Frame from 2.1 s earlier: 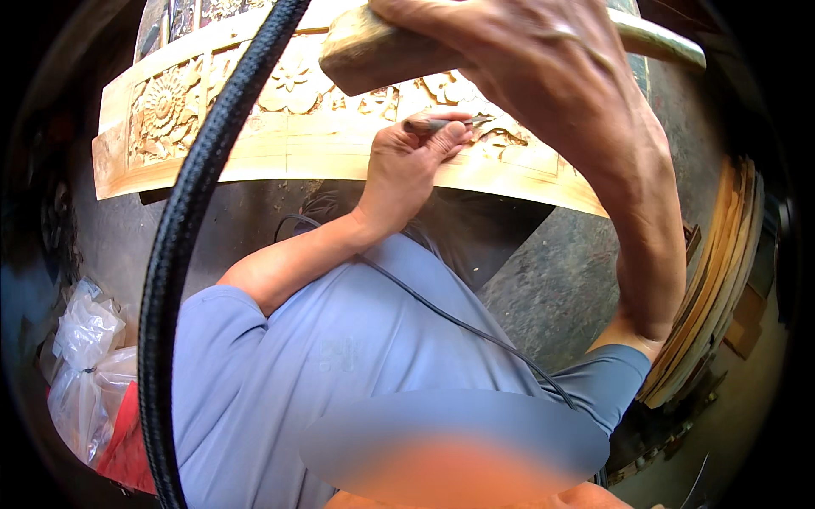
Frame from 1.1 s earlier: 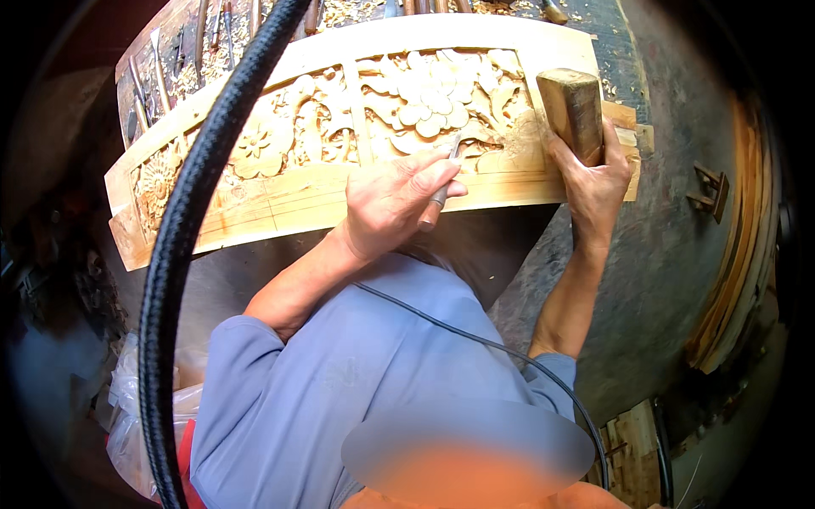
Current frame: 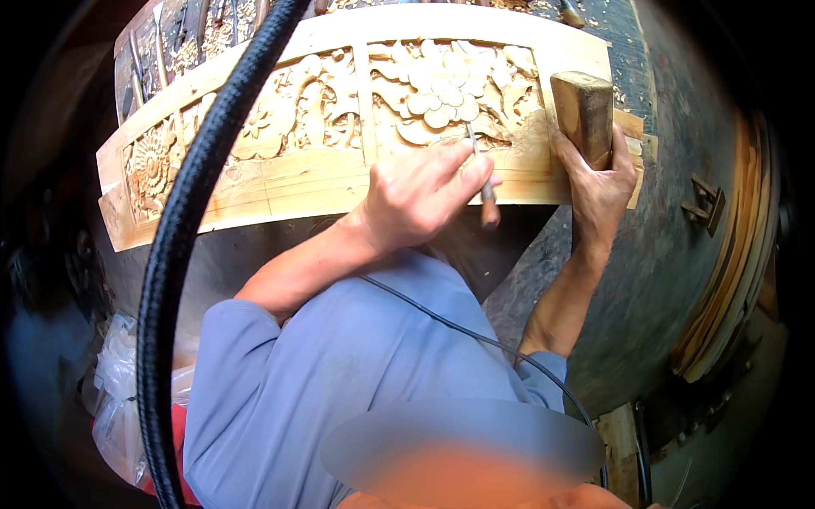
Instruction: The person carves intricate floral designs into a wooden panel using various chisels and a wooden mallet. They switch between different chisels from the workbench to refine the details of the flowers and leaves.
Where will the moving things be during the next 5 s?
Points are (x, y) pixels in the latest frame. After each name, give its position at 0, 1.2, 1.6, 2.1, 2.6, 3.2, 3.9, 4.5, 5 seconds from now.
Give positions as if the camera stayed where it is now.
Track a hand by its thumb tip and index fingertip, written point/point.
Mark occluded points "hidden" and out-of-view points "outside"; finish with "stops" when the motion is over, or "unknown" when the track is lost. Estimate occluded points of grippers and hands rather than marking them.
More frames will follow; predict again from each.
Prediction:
wooden mallet: (587, 127) (622, 138) (615, 133) (612, 130) (600, 123) (567, 102) (580, 113) (639, 153) (578, 100)
narrow chisel with short brown handle: (484, 181) (412, 101) (450, 90) (449, 90) (448, 96) (477, 104) (438, 84) (499, 114) (395, 131)
left hand: (485, 173)/(482, 155) (446, 119)/(436, 112) (473, 121)/(449, 110) (472, 117)/(451, 110) (467, 118)/(454, 108) (489, 126)/(474, 108) (455, 105)/(448, 99) (492, 124)/(484, 110) (389, 133)/(381, 123)
right hand: (559, 134)/(588, 108) (580, 139)/(644, 116) (576, 133)/(636, 109) (577, 133)/(637, 107) (569, 130)/(630, 98) (567, 112)/(600, 59) (548, 122)/(605, 77) (585, 121)/(643, 97) (536, 113)/(600, 73)

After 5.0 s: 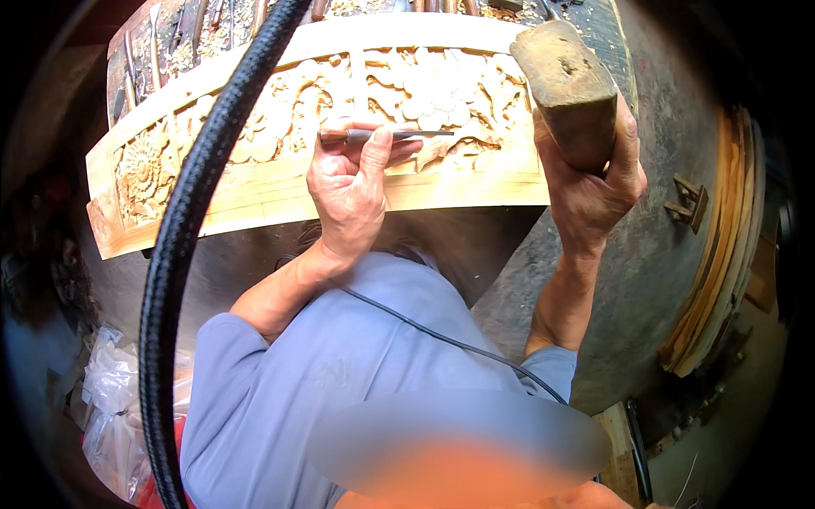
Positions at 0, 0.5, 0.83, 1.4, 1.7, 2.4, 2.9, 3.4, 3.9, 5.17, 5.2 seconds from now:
wooden mallet: (574, 102) (525, 78) (444, 73) (336, 101) (314, 118) (278, 171) (285, 139) (306, 147) (604, 77) (601, 110) (603, 109)
narrow chisel with short brown handle: (392, 135) (384, 146) (383, 147) (368, 151) (368, 151) (357, 152) (381, 145) (378, 147) (507, 317) (432, 273) (435, 278)
left hand: (386, 137)/(377, 127) (387, 144)/(389, 137) (383, 142)/(399, 132) (374, 139)/(397, 139) (379, 138)/(402, 140) (390, 146)/(402, 146) (383, 137)/(404, 138) (396, 138)/(414, 134) (513, 303)/(503, 269) (481, 296)/(469, 277) (479, 300)/(468, 280)
right hand: (533, 117)/(595, 74) (510, 89)/(543, 25) (469, 75)/(438, 4) (333, 90)/(316, 67) (318, 90)/(313, 71) (326, 145)/(314, 130) (312, 107)/(292, 94) (342, 93)/(312, 87) (575, 87)/(592, 34) (577, 104)/(620, 82) (579, 106)/(622, 82)

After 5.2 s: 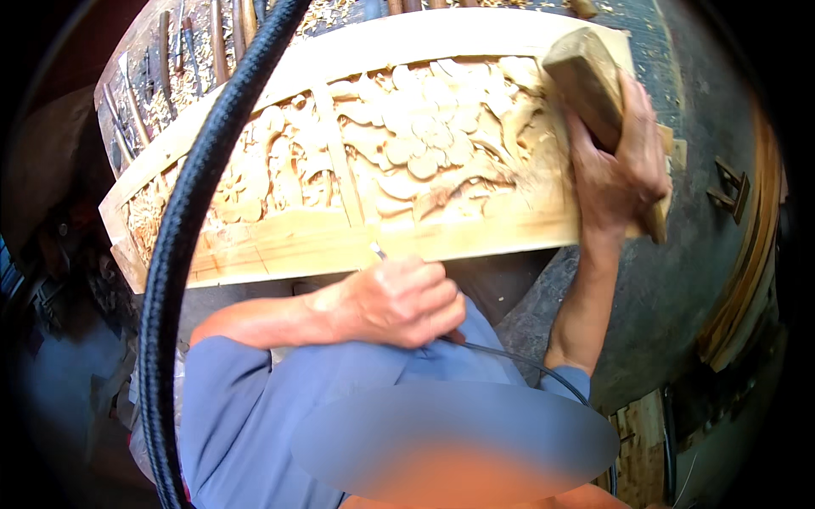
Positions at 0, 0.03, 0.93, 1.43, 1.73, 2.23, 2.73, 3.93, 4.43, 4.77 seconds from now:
wooden mallet: (599, 104) (600, 104) (614, 59) (593, 90) (597, 93) (605, 101) (608, 100) hidden (626, 164) (634, 169)
narrow chisel with short brown handle: (414, 293) (418, 296) (409, 116) (368, 131) (380, 140) (391, 138) (478, 106) (499, 122) (456, 124) (427, 116)
left hand: (465, 314)/(449, 296) (464, 316)/(450, 299) (415, 162)/(397, 136) (409, 159)/(405, 141) (422, 167)/(420, 149) (440, 166)/(434, 147) (477, 155)/(463, 146) (487, 159)/(483, 147) (461, 158)/(450, 146) (460, 148)/(440, 144)
right hand: (571, 98)/(618, 70) (574, 100)/(619, 70) (578, 74)/(611, 29) (551, 91)/(606, 54) (556, 90)/(609, 58) (557, 89)/(619, 60) (561, 90)/(620, 60) unknown

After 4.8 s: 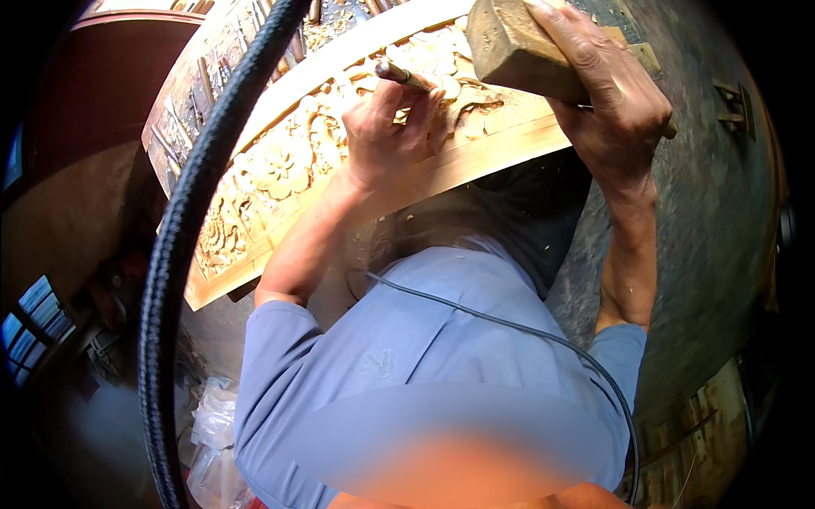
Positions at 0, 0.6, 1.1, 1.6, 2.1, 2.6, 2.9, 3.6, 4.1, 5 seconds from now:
wooden mallet: (535, 57) (522, 52) (507, 65) (500, 63) (544, 59) (576, 54) (576, 54) (576, 54) (565, 48) (571, 58)
narrow chisel with short brown handle: (407, 78) (418, 77) (380, 68) (378, 63) (375, 58) (379, 55) (385, 57) (381, 50) (307, 17) (335, 13)
left hand: (437, 93)/(422, 93) (428, 91)/(425, 89) (418, 112)/(417, 93) (429, 99)/(425, 91) (399, 64)/(397, 58) (403, 65)/(399, 60) (408, 70)/(404, 61) (404, 63)/(402, 56) (330, 35)/(331, 25) (321, 28)/(326, 23)
right hand: (559, 66)/(545, 7) (529, 29)/outside (515, 46)/(504, 4) (500, 45)/outside (540, 72)/(545, 14) (545, 51)/(578, 19) (544, 51)/(575, 18) (547, 48)/(576, 15) (543, 51)/(570, 16) (547, 56)/(571, 17)

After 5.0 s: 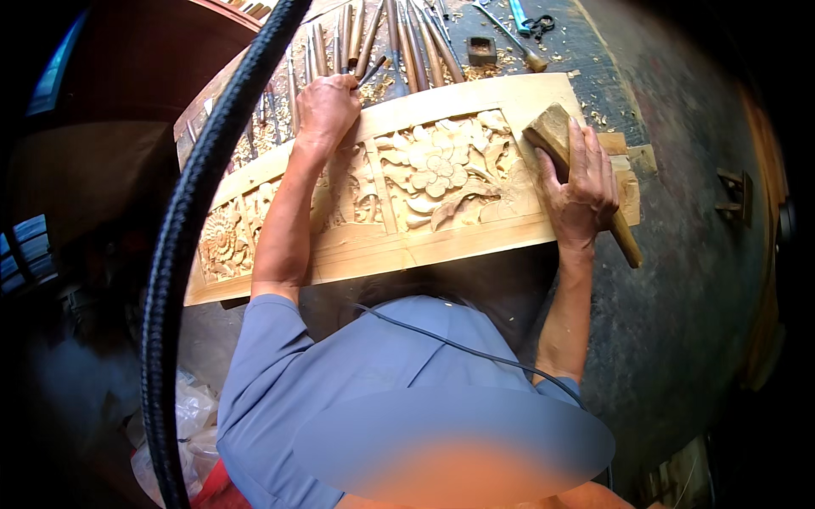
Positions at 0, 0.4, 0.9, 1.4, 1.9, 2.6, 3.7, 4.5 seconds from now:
wooden mallet: (564, 153) (573, 154) (619, 69) (569, 53) hidden hidden (589, 91) (589, 91)
narrow chisel with short brown handle: (365, 76) (373, 73) (369, 76) (377, 68) (380, 64) hidden hidden hidden
long wide-bladed chisel: (513, 39) (513, 39) (513, 39) (513, 39) (520, 16) (519, 47) (540, 234) (529, 215)
left hand: (350, 88)/(355, 84) (372, 89)/(362, 85) (367, 87)/(361, 84) (378, 83)/(364, 82) (378, 74)/(364, 76) (352, 74)/(349, 72) (567, 316)/(582, 254) (588, 273)/(558, 244)
right hand: (543, 150)/(571, 116) (555, 159)/(590, 121) (604, 82)/(624, 63) (565, 45)/(569, 36) (536, 29)/(540, 20) (541, 51)/(544, 39) (554, 276)/(566, 263) (561, 261)/(561, 253)

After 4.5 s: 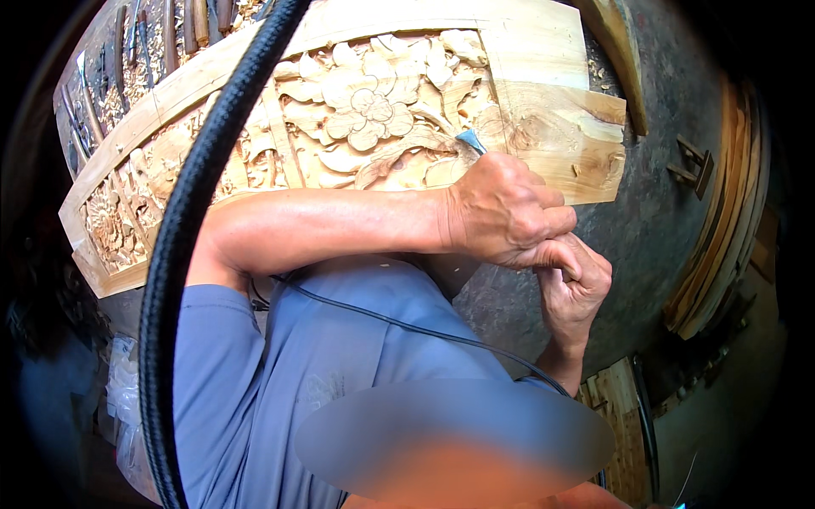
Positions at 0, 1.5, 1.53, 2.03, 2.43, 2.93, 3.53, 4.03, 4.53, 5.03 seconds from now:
left hand: (572, 276)/(536, 227) (582, 254)/(544, 219) (582, 256)/(544, 221) (587, 249)/(547, 217) (584, 259)/(547, 222) (586, 252)/(551, 216) (581, 220)/(551, 202) (585, 237)/(550, 212) (581, 249)/(557, 219) (582, 236)/(553, 205)
right hand: (535, 246)/(538, 237) (545, 234)/(549, 230) (545, 235)/(549, 232) (544, 228)/(549, 226) (547, 234)/(550, 223) (547, 232)/(548, 227) (540, 222)/(541, 214) (538, 227)/(542, 225) (540, 234)/(543, 230) (531, 216)/(542, 230)

